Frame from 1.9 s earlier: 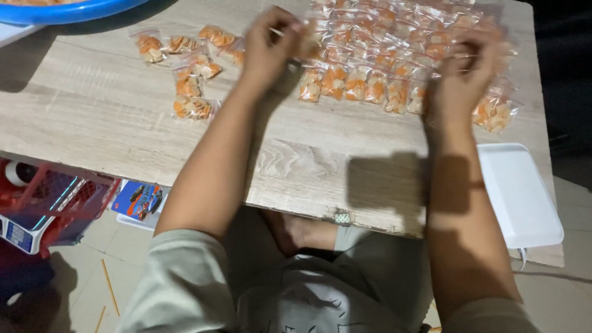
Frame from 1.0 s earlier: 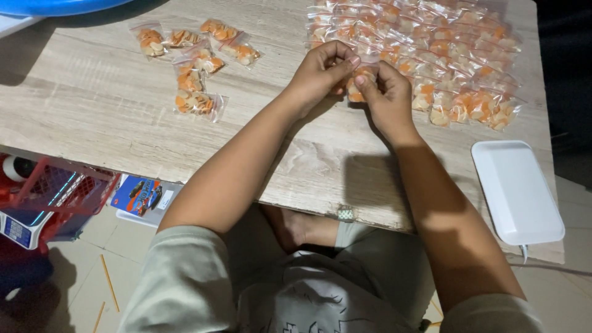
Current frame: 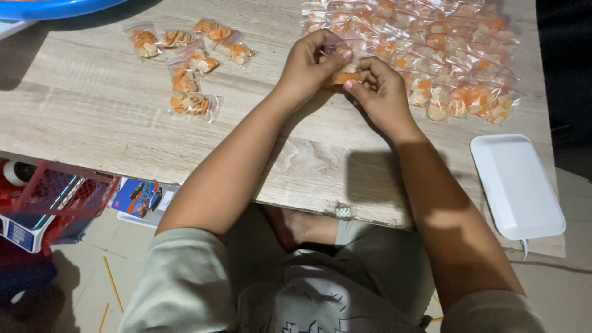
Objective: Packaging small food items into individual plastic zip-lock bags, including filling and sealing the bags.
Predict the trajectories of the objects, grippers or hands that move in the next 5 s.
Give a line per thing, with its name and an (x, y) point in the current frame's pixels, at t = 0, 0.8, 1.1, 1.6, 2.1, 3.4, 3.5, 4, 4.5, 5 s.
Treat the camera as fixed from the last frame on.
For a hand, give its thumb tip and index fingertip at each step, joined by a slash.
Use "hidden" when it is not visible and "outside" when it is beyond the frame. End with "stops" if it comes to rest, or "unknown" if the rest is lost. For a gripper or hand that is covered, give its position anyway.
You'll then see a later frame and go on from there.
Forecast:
zip-lock bag of orange and white chips: (346, 65) (332, 89) stops
zip-lock bag of orange and white chips: (213, 30) (213, 30) (213, 30) (213, 30) (232, 27) (362, 66) (358, 60) (347, 61) (346, 66) (344, 73)
left hand: (351, 54)/(345, 49) (206, 31)/(219, 18) (224, 51)/(220, 34) (233, 33)/(229, 14) (224, 25)/(235, 22) (353, 63)/(348, 64) (348, 53)/(341, 57) (349, 62)/(347, 55) (347, 59)/(343, 59) (356, 83)/(348, 74)
right hand: (345, 83)/(350, 72) (338, 88)/(349, 72) (350, 80)/(365, 57) (353, 82)/(362, 60) (355, 82)/(360, 61) (347, 81)/(345, 79) (341, 80)/(348, 84) (339, 82)/(343, 88) (336, 85)/(347, 85) (336, 87)/(341, 86)

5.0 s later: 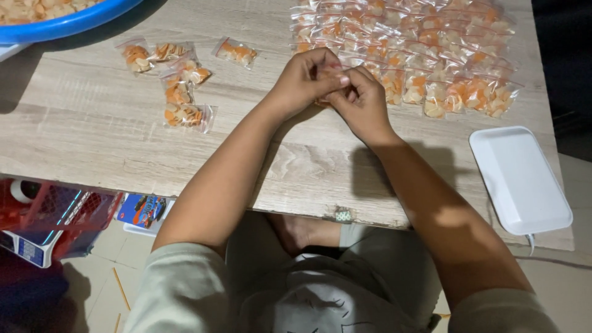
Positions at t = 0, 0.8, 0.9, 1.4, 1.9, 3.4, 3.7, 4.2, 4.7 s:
zip-lock bag of orange and white chips: (333, 76) (351, 91) stops
zip-lock bag of orange and white chips: (236, 53) (236, 53) (236, 53) (248, 56) (262, 46) (266, 49) (267, 43) (326, 91) (329, 87)
left hand: (348, 84)/(339, 76) (222, 26)/(219, 34) (239, 43)/(239, 32) (254, 54)/(231, 43) (263, 47)/(267, 24) (266, 35)/(267, 37) (256, 24)/(258, 25) (337, 57)/(333, 60) (339, 58)/(333, 44)
right hand: (329, 89)/(333, 87) (350, 97)/(362, 94) (351, 97)/(363, 85) (357, 84)/(370, 61) (364, 75)/(371, 57) (369, 74)/(369, 60) (368, 71)/(370, 60) (328, 108)/(341, 96) (325, 99)/(341, 100)

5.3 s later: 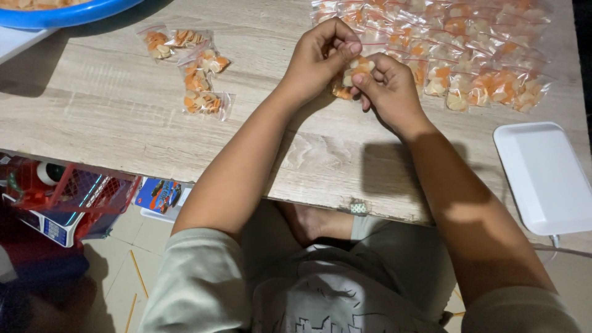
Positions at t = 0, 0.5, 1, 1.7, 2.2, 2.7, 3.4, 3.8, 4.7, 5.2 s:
zip-lock bag of orange and white chips: (360, 67) (356, 78) (408, 72) (399, 90) (399, 90) (399, 90) hidden hidden hidden hidden
zip-lock bag of orange and white chips: (156, 43) (156, 43) (156, 43) (154, 36) (152, 31) outside (374, 45) (373, 57) (376, 57) (376, 67)
left hand: (361, 47)/(353, 47) (363, 53)/(355, 52) (323, 20)/(323, 22) (164, 23)/(134, 17) (152, 38)/(146, 33) outside (357, 35)/(374, 22) (350, 48)/(380, 23) (362, 42)/(355, 47) (367, 52)/(359, 54)
right hand: (353, 75)/(355, 73) (357, 69)/(360, 70) (420, 63)/(422, 66) (436, 47)/(440, 36) (437, 45)/(438, 35) (425, 45)/(422, 35) (374, 67)/(376, 64) (372, 78)/(358, 68) (355, 73)/(364, 67) (390, 51)/(391, 58)

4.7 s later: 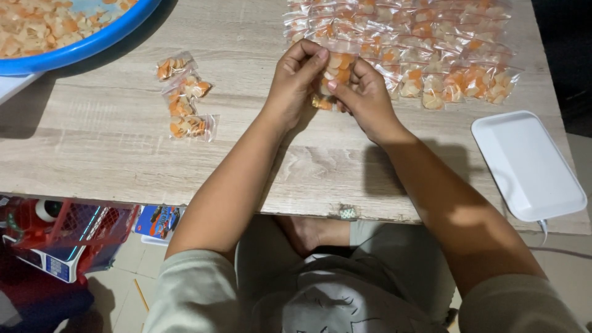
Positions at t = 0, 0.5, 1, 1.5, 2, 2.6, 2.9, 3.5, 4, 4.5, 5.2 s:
zip-lock bag of orange and white chips: (338, 67) (339, 76) (335, 71) (334, 69) (340, 68) (333, 67) (333, 67) (336, 74) (327, 79) (329, 80) (412, 64)
left hand: (328, 54)/(322, 59) (334, 62)/(328, 64) (327, 56)/(320, 59) (328, 55)/(323, 53) (329, 56)/(324, 59) (326, 54)/(326, 57) (329, 56)/(327, 57) (334, 61)/(331, 64) (338, 66)/(336, 64) (337, 64)/(333, 63) (360, 121)/(348, 124)
right hand: (328, 83)/(336, 76) (357, 59)/(359, 65) (326, 83)/(334, 78) (324, 85)/(330, 82) (335, 76)/(339, 73) (331, 79)/(333, 78) (331, 77)/(334, 77) (329, 82)/(335, 79) (331, 80)/(337, 79) (330, 83)/(336, 82) (411, 63)/(418, 59)

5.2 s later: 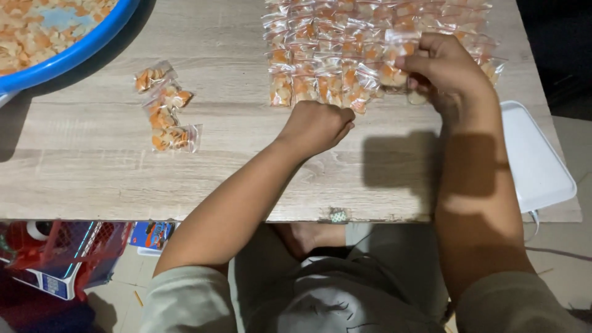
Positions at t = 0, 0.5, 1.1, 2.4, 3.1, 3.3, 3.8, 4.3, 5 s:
zip-lock bag of orange and white chips: (396, 63) (382, 90) stops
zip-lock bag of orange and white chips: (153, 77) (153, 77) hidden (313, 84) (293, 101) (286, 101) (287, 99) (301, 78) (309, 83)
left hand: (349, 122)/(337, 126) (359, 119)/(350, 118) (175, 69)/(152, 46) (319, 66)/(319, 60) (285, 83)/(322, 68) (261, 69)/(313, 70) (270, 57)/(321, 73) (316, 78)/(315, 65) (305, 62)/(303, 68)
right hand: (395, 61)/(402, 57) (387, 90)/(407, 78) (403, 47)/(411, 25) (308, 89)/(319, 69) (307, 105)/(297, 97) (298, 114)/(295, 112) (297, 102)/(300, 106) (308, 92)/(313, 87) (312, 83)/(313, 84)

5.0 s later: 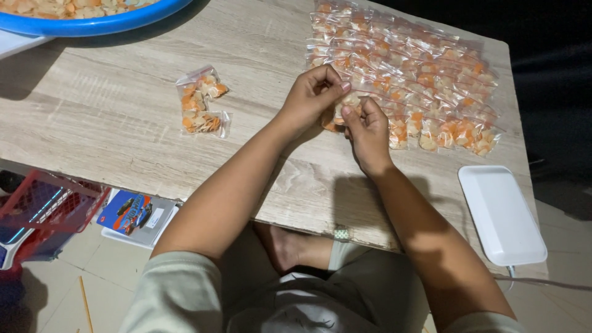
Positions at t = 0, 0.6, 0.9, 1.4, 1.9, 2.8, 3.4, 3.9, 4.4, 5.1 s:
zip-lock bag of orange and white chips: (348, 105) (344, 105) (345, 105) (353, 104) (350, 99) (419, 131) stops
zip-lock bag of orange and white chips: (213, 87) (213, 87) (213, 87) (213, 87) (213, 87) (213, 87) (232, 90) (261, 93) (271, 80) (350, 109)
left hand: (349, 86)/(344, 90) (351, 85)/(350, 87) (348, 85)/(345, 86) (355, 94)/(347, 93) (351, 98)/(347, 89) (204, 79)/(191, 66) (220, 89)/(231, 85) (265, 92)/(245, 72) (267, 77)/(265, 72) (352, 89)/(355, 81)
right hand: (345, 106)/(345, 107) (357, 100)/(357, 96) (362, 99)/(360, 98) (343, 109)/(352, 119) (345, 108)/(347, 106) (422, 137)/(429, 140) (438, 106)/(448, 103) (447, 96)/(449, 91) (439, 86)/(444, 81) (338, 114)/(338, 108)

